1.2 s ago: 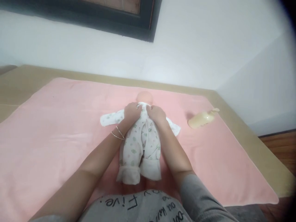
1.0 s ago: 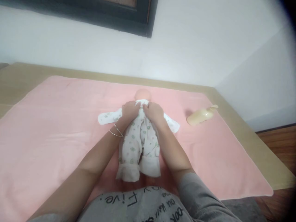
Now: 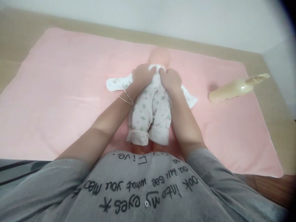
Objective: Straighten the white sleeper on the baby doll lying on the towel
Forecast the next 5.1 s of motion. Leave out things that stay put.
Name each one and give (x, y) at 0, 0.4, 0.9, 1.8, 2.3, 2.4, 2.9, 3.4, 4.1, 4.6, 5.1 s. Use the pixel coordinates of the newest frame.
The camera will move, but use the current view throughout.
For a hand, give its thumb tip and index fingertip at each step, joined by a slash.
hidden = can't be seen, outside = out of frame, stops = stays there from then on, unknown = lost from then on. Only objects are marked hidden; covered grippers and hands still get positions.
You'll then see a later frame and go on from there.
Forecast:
baby doll in white patterned sleeper: (154, 96) (154, 96) (153, 95) (154, 94) (153, 99) (153, 100) (151, 101) (150, 103) stops

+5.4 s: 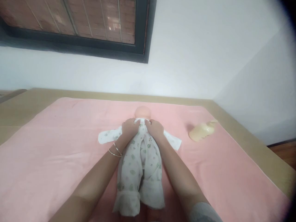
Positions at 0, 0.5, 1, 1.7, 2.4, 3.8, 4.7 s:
left hand: (138, 120)/(137, 124) (138, 120)/(137, 124) (139, 120)/(137, 124) (138, 121)/(137, 125) (138, 122)/(138, 124) (139, 120)/(137, 125) (128, 122)/(124, 129)
right hand: (146, 120)/(148, 125) (147, 120)/(149, 125) (147, 120)/(149, 125) (147, 120)/(149, 125) (144, 124)/(147, 126) (146, 120)/(149, 125) (136, 131)/(137, 120)

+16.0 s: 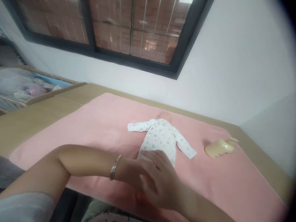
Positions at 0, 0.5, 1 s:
right hand: (146, 178)/(138, 161) (139, 170)/(142, 151) (162, 151)/(157, 144)

